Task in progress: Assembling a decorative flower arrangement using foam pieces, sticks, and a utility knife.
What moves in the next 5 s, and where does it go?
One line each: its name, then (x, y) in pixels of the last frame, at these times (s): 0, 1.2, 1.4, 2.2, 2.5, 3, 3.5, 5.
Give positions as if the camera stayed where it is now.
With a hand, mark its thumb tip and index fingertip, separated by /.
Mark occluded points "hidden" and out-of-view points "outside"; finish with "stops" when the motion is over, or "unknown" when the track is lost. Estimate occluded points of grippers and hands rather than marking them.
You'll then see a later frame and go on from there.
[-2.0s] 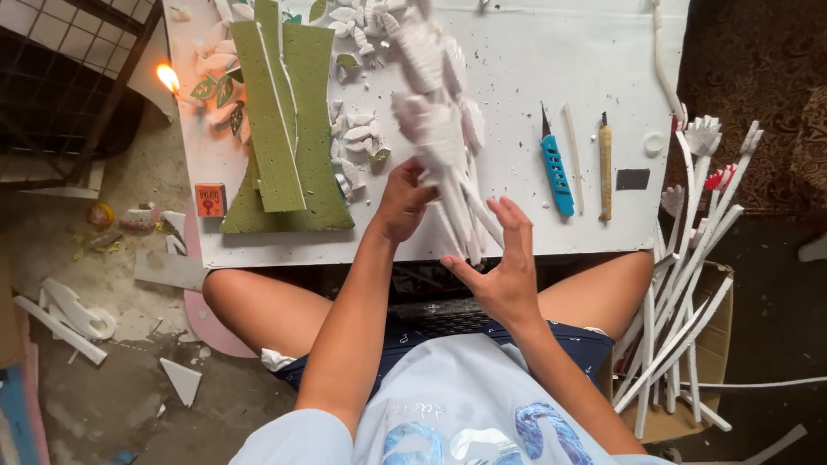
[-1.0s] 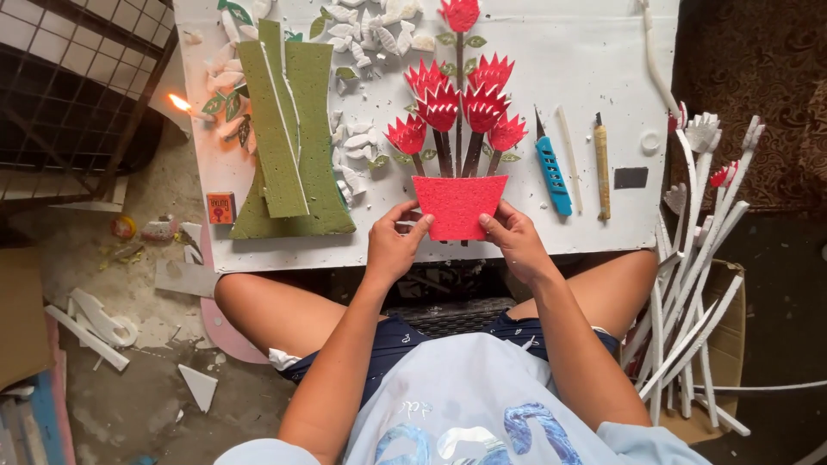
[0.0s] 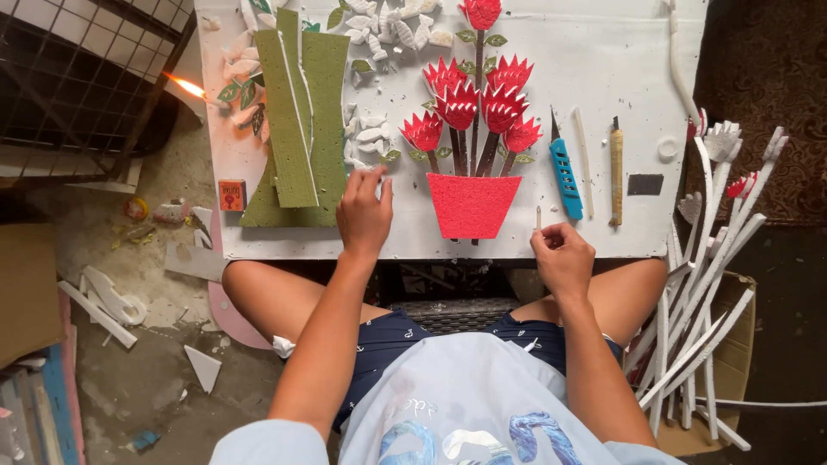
small green foam leaf: (390, 155) (443, 150) (443, 149) (403, 169) (410, 193) (409, 205) (417, 203) (417, 202)
blue utility knife: (565, 176) (565, 176) (565, 176) (565, 176) (565, 176) (569, 170) (545, 217) (447, 239)
left hand: (386, 181)/(386, 171) (441, 149)/(429, 140) (441, 149)/(435, 140) (397, 174)/(391, 159) (405, 195)/(393, 176) (406, 208)/(401, 191) (415, 207)/(414, 192) (407, 209)/(411, 202)
right hand: (537, 236)/(540, 238) (544, 231)/(543, 232) (546, 230)/(546, 232) (520, 196)/(524, 194) (574, 180)/(581, 175) (565, 193)/(580, 182) (547, 227)/(536, 221) (452, 259)/(449, 236)

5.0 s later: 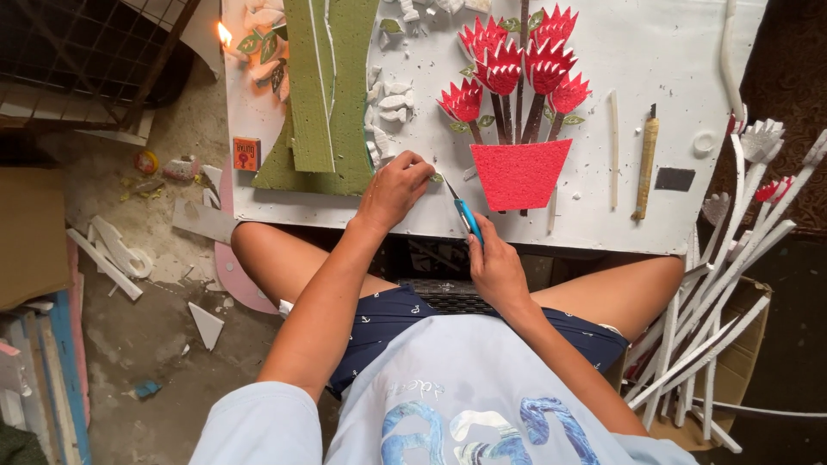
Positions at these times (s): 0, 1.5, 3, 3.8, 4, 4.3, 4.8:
blue utility knife: (467, 217) (469, 200) (463, 202) (462, 209) (460, 204) (458, 204) (475, 232)
right hand: (471, 238)/(469, 214) (485, 223)/(478, 193) (476, 226)/(471, 197) (470, 232)/(468, 204) (469, 228)/(467, 199) (467, 226)/(464, 199) (479, 253)/(477, 229)

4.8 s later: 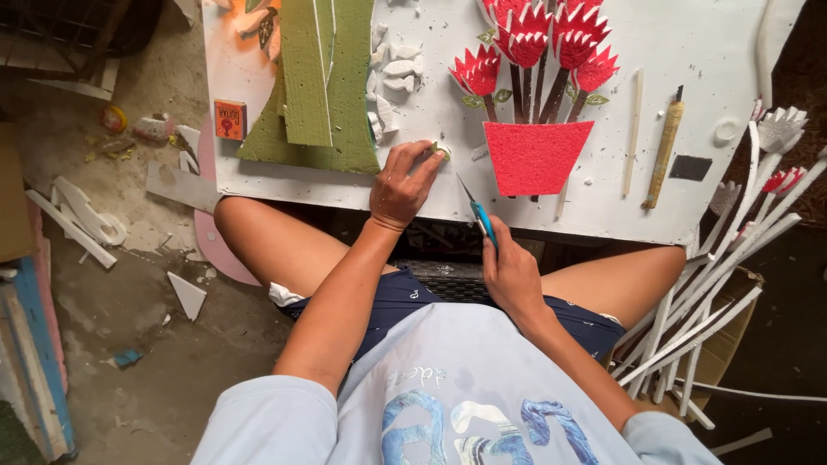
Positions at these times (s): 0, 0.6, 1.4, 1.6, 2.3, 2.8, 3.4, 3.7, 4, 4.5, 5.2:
small green foam leaf: (442, 152) (440, 155) (438, 152) (438, 152) (437, 151) (438, 152) (437, 150) (439, 150) (441, 151) (441, 149) (480, 89)
blue utility knife: (483, 221) (470, 190) (474, 201) (469, 198) (467, 193) (465, 189) (465, 192) (487, 222) (474, 199) (489, 236) (539, 233)
left hand: (437, 157)/(442, 152) (438, 159)/(440, 158) (435, 158)/(445, 153) (436, 158)/(445, 152) (437, 158)/(446, 152) (437, 158)/(446, 154) (436, 158)/(445, 152) (433, 154)/(438, 152) (428, 153)/(433, 158) (433, 154)/(441, 136) (483, 85)/(477, 76)
right hand: (485, 243)/(484, 217) (474, 210)/(473, 180) (478, 223)/(477, 193) (475, 220)/(474, 192) (475, 218)/(471, 187) (473, 213)/(469, 182) (472, 214)/(469, 185) (490, 242)/(487, 213) (480, 221)/(478, 191) (490, 252)/(486, 229) (526, 246)/(527, 238)

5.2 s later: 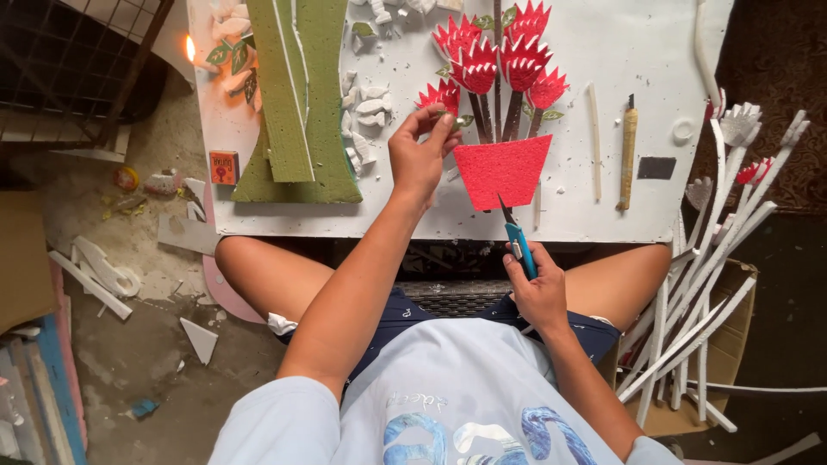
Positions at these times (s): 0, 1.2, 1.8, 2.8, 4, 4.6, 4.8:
small green foam leaf: (446, 119) (413, 180) (414, 180) (420, 176) (421, 176) (429, 132) (455, 111)
blue utility knife: (518, 245) (444, 220) (440, 218) (435, 208) (446, 225) (560, 240) (599, 250)
left hand: (447, 116)/(443, 107) (411, 181)/(405, 174) (411, 178)/(412, 172) (416, 179)/(416, 169) (417, 177)/(416, 169) (440, 135)/(435, 124) (453, 117)/(447, 114)
right hand: (508, 258)/(508, 251) (448, 241)/(447, 205) (447, 242)/(442, 204) (445, 234)/(438, 197) (454, 252)/(449, 212) (549, 254)/(556, 233) (588, 261)/(599, 243)

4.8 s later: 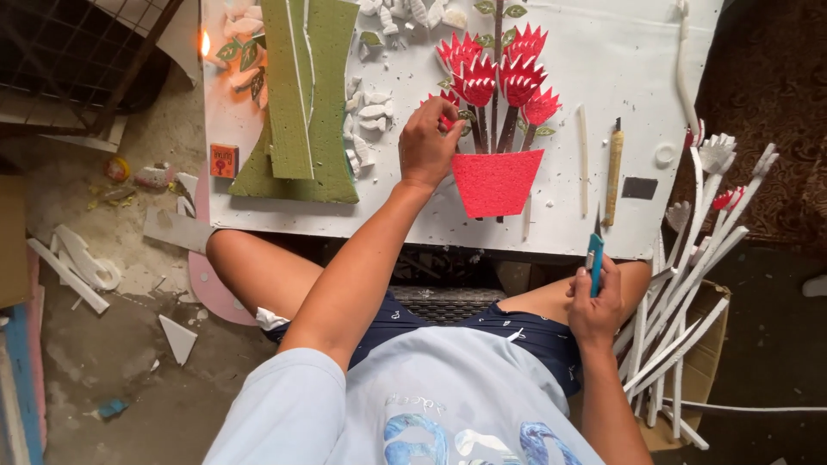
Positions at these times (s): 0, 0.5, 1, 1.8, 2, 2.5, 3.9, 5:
small green foam leaf: (461, 116) (469, 115) (429, 186) (419, 191) (419, 192) (417, 192) (421, 170) (481, 117)
blue utility knife: (594, 258) (604, 260) (488, 253) (459, 232) (450, 229) (446, 226) (495, 277) (596, 279)
left hand: (459, 123)/(454, 118) (464, 120)/(457, 122) (429, 192)/(428, 175) (413, 197)/(419, 186) (414, 198)/(422, 195) (412, 197)/(423, 194) (423, 174)/(424, 167) (475, 122)/(480, 113)
right hand: (584, 269)/(595, 252) (594, 267)/(604, 255) (484, 268)/(482, 247) (461, 252)/(459, 219) (454, 248)/(451, 215) (451, 249)/(447, 216) (496, 293)/(488, 263) (589, 287)/(593, 277)

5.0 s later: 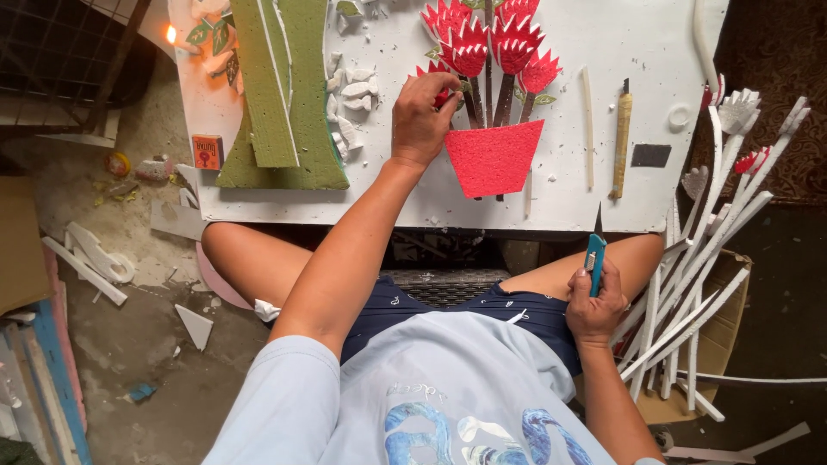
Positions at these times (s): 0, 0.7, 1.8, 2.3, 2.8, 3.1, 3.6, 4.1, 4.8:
small green foam leaf: (461, 90) (399, 161) hidden (398, 157) (402, 151) (399, 151) (394, 151) stops
blue utility knife: (594, 258) (557, 143) (563, 153) stops
short translucent glue stick: (529, 198) (529, 198) (237, 60) (162, 41) (178, 43) (311, 74) (408, 154) (407, 152) (488, 156)
left hand: (456, 96)/(459, 86) (399, 166)/(398, 153) (401, 157)/(394, 147) (399, 152)/(393, 141) (396, 154)/(391, 140) (396, 157)/(391, 141) (393, 155)/(391, 140) stops
right hand: (585, 268)/(590, 257) (550, 164)/(568, 138) (244, 74)/(241, 57) (172, 51)/(184, 61) (183, 48)/(193, 50) (310, 80)/(308, 58) (413, 167)/(407, 152) (420, 168)/(409, 156) (492, 166)/(486, 153)

